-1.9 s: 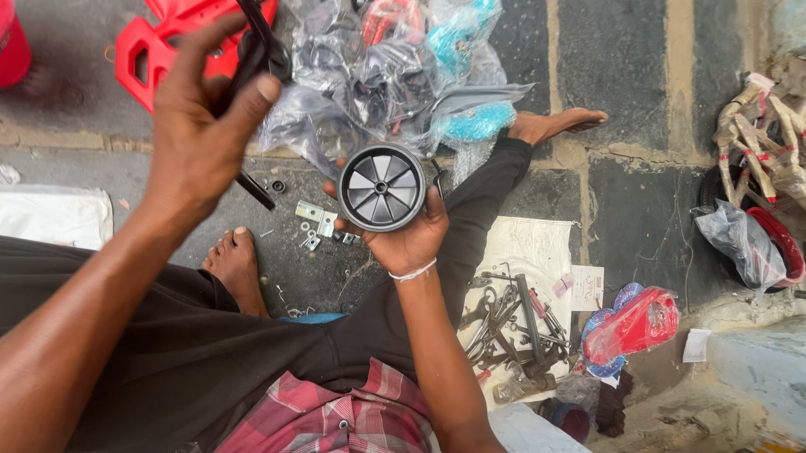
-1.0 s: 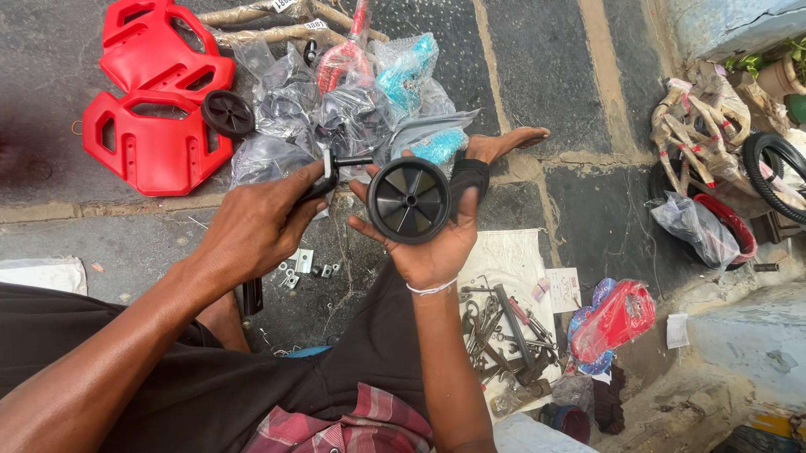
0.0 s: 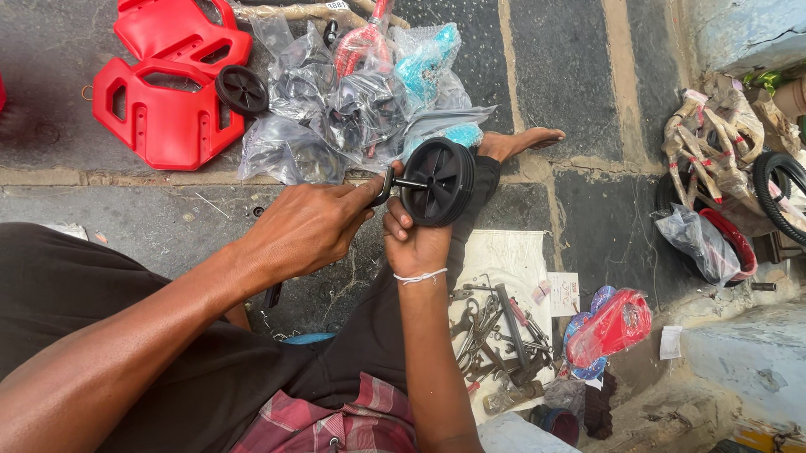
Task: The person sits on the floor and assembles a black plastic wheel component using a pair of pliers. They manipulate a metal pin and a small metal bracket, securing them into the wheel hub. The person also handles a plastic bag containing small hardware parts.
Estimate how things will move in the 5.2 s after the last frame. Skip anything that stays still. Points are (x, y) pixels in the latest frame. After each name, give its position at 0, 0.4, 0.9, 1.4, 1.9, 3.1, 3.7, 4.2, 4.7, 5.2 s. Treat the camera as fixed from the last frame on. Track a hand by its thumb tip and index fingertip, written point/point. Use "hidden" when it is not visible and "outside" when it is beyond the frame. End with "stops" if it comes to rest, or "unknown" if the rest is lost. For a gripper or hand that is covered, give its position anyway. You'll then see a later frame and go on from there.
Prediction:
black plastic wheel: (437, 182) (401, 184) (297, 124) (294, 132) (328, 174) (256, 113) (248, 112) (254, 115) (282, 127) (331, 168)
black metal bracket with axle: (380, 193) (280, 286) (230, 273) (214, 278) (212, 300) (192, 267) (177, 250) (187, 260) (209, 280) (217, 303)
small metal washer: hidden hidden hidden hidden (354, 172) hidden hidden hidden (291, 123) (342, 168)
left hand: (356, 217)/(377, 176) (359, 219)/(378, 185) (299, 164)/(301, 150) (303, 172)/(298, 161) (337, 222)/(319, 196) (258, 137)/(263, 134) (218, 120)/(239, 132) (244, 130)/(252, 132) (293, 165)/(287, 158) (343, 211)/(317, 200)
right hand: (439, 185)/(412, 165) (416, 189)/(414, 162) (307, 257)/(306, 248) (285, 264)/(290, 253) (363, 164)/(356, 160) (321, 271)/(320, 260) (347, 262)/(350, 267) (292, 277)/(290, 270) (261, 284)/(257, 271) (380, 177)/(387, 164)

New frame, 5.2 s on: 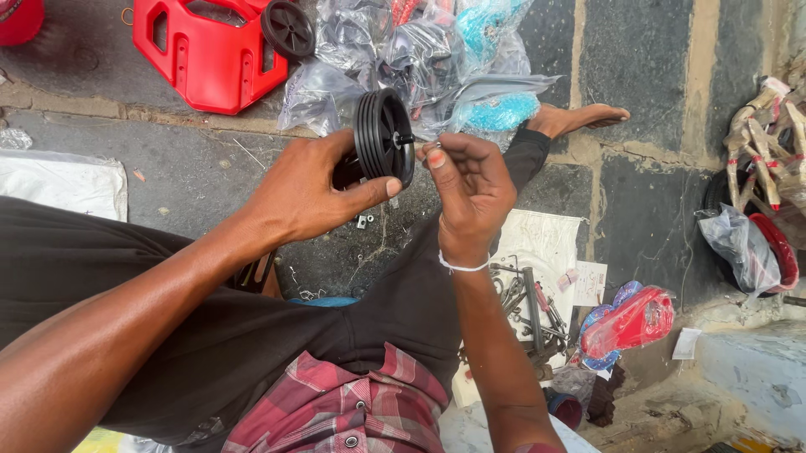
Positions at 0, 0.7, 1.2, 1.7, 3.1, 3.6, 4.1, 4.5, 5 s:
black plastic wheel: (384, 138) (388, 151) hidden hidden (403, 207) (403, 206) (404, 215) (404, 216) (401, 233)
black metal bracket with axle: (256, 271) (355, 176) hidden hidden (308, 175) (307, 177) (305, 179) (301, 180) (288, 176)
pink-handled pliers: (548, 307) (548, 307) (548, 307) (548, 307) (439, 289) (427, 284) (446, 288) (446, 287) (399, 330)
small metal washer: (397, 140) hidden hidden hidden hidden (407, 224) hidden hidden hidden
thin metal cotter pin: (422, 141) hidden hidden hidden (413, 231) (415, 235) (418, 238) (417, 237) hidden
right hand: (437, 155)/(446, 141) (420, 161)/(412, 147) (562, 266)/(560, 263) (432, 251)/(433, 249) (457, 333)/(433, 316) (431, 327)/(427, 306) (471, 326)/(441, 309) (467, 331)/(445, 330) (439, 344)/(435, 376)

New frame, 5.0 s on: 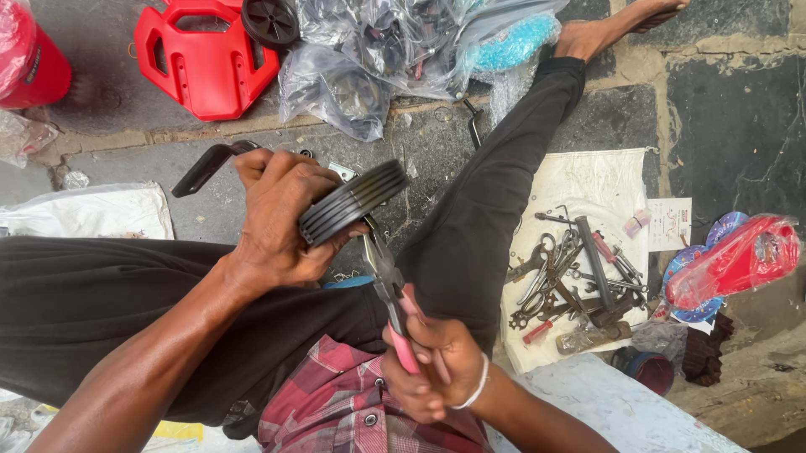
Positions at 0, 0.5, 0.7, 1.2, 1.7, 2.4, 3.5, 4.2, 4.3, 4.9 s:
black plastic wheel: (354, 201) (359, 186) (377, 163) (367, 145) (382, 183) (364, 164) (352, 157) (351, 155) (355, 159) (336, 135)
black metal bracket with axle: (208, 166) (219, 156) (218, 169) (263, 171) (239, 146) hidden (224, 167) (226, 169) (228, 168) hidden
pink-handled pliers: (395, 302) (437, 255) (451, 214) (452, 276) (450, 283) (451, 275) (444, 242) (446, 242) (446, 243) (399, 277)
small metal washer: hidden hidden hidden (378, 163) (375, 169) (372, 177) hidden (367, 170) (370, 172) (343, 145)
thin metal cotter pin: hidden hidden hidden (381, 168) (380, 178) (378, 193) (372, 182) (359, 168) (357, 166) (346, 154)
left hand: (364, 228)/(334, 187) (368, 212)/(340, 170) (374, 194)/(344, 167) (374, 198)/(352, 137) (393, 248)/(366, 167) (359, 184)/(357, 140) (378, 211)/(335, 148) (366, 184)/(337, 146) (369, 186)/(340, 148) (310, 147)/(318, 112)
right hand: (424, 314)/(424, 347) (440, 304)/(443, 314) (469, 248)/(479, 234) (485, 388)/(415, 308) (537, 388)/(429, 338) (489, 391)/(418, 305) (448, 286)/(425, 270) (448, 294)/(448, 249) (447, 293)/(447, 248) (430, 349)/(403, 346)

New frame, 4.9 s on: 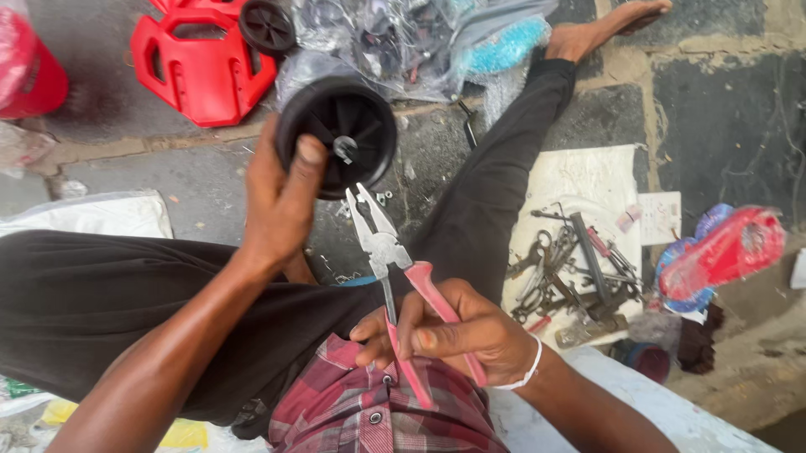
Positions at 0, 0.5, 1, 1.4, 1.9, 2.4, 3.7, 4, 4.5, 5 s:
black plastic wheel: (338, 137) (343, 153) (353, 166) (357, 169) (358, 169) (289, 137) (313, 158) (334, 160) (328, 154) (284, 117)
pink-handled pliers: (397, 274) (450, 214) (447, 194) (449, 193) (453, 190) (432, 157) hidden hidden hidden (421, 170)
small black hub cap: hidden hidden hidden hidden hidden (308, 201) (346, 166) (349, 178) (320, 145) (295, 116)
small metal washer: (344, 147) (351, 163) (361, 174) hidden hidden hidden hidden hidden hidden hidden
thin metal cotter pin: (346, 156) (352, 170) (362, 181) hidden hidden hidden (324, 162) hidden hidden hidden
left hand: (315, 147)/(318, 115) (333, 166)/(334, 120) (341, 169)/(348, 136) (346, 175)/(353, 150) (349, 174)/(356, 146) (280, 127)/(292, 105) (297, 129)/(314, 155) (338, 159)/(330, 174) (339, 159)/(343, 133) (267, 109)/(293, 110)
right hand: (431, 340)/(405, 338) (472, 251)/(461, 209) (486, 211)/(462, 178) (467, 216)/(456, 170) (477, 205)/(459, 160) (436, 187)/(429, 158) (345, 183)/(355, 145) (352, 188)/(356, 161) (372, 177)/(383, 140) (429, 185)/(444, 176)

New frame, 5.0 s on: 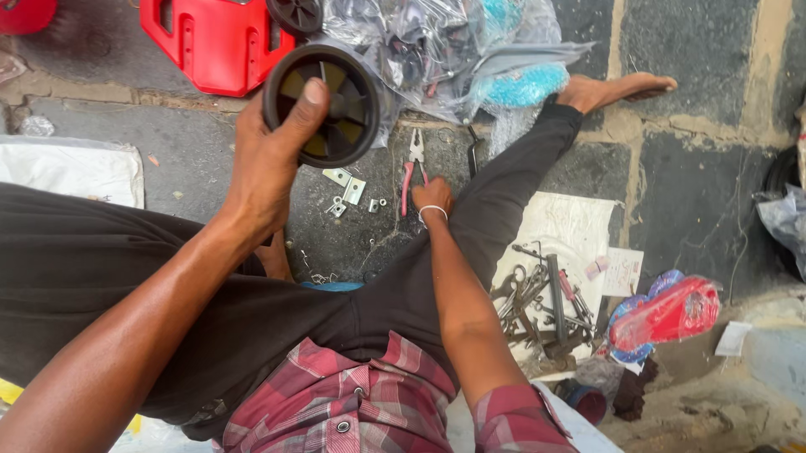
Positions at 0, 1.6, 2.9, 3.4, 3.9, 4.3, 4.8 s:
black plastic wheel: (322, 106) (358, 101) outside hidden hidden hidden hidden
black metal bracket with axle: (472, 154) (472, 154) (472, 154) (472, 154) (472, 154) (479, 154) (437, 133)
pink-handled pliers: (414, 170) (465, 203) (412, 184) (416, 172) (426, 183) stops
small black hub cap: (335, 107) (362, 103) hidden hidden hidden hidden hidden
left hand: (314, 97)/(328, 97) (292, 71)/(345, 96) outside unknown
right hand: (420, 187)/(436, 180) (417, 244)/(499, 200) (420, 180)/(436, 172) (405, 195)/(415, 187) (447, 178)/(465, 166) (475, 177)/(487, 166) (432, 180)/(474, 125)

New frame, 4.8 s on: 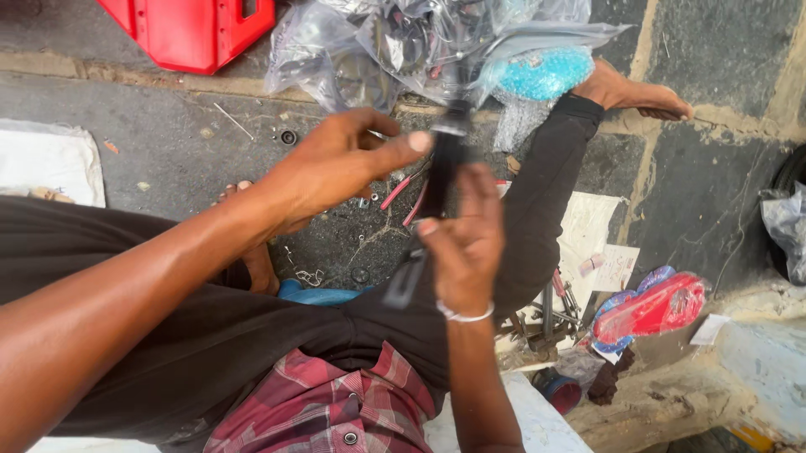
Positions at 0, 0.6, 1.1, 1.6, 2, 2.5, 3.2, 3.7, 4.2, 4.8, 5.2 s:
black plastic wheel: outside outside (339, 6) (471, 132) (480, 161) (549, 185) (547, 197) (521, 184) (496, 199) (418, 148) (345, 96)
black metal bracket with axle: (440, 176) outside outside (399, 138) (411, 151) (446, 182) (467, 216) (449, 204) (462, 197) (294, 334) (254, 308)
left hand: (408, 134)/(393, 138) outside (247, 39)/(199, 14) (383, 180)/(370, 147) (413, 190)/(386, 165) (438, 226)/(409, 203) (422, 248)/(427, 228) (437, 243)/(419, 220) (431, 239)/(420, 215) (412, 273)/(420, 189) (341, 201)/(361, 156)
right hand: (429, 220)/(479, 160) (343, 48)/(363, 19) outside (553, 136)/(493, 64) (568, 166)/(520, 120) (551, 177)/(513, 148) (557, 186)/(507, 149) (569, 207)/(591, 182) (494, 268)/(553, 227) (392, 180)/(397, 160) (339, 215)/(340, 194)

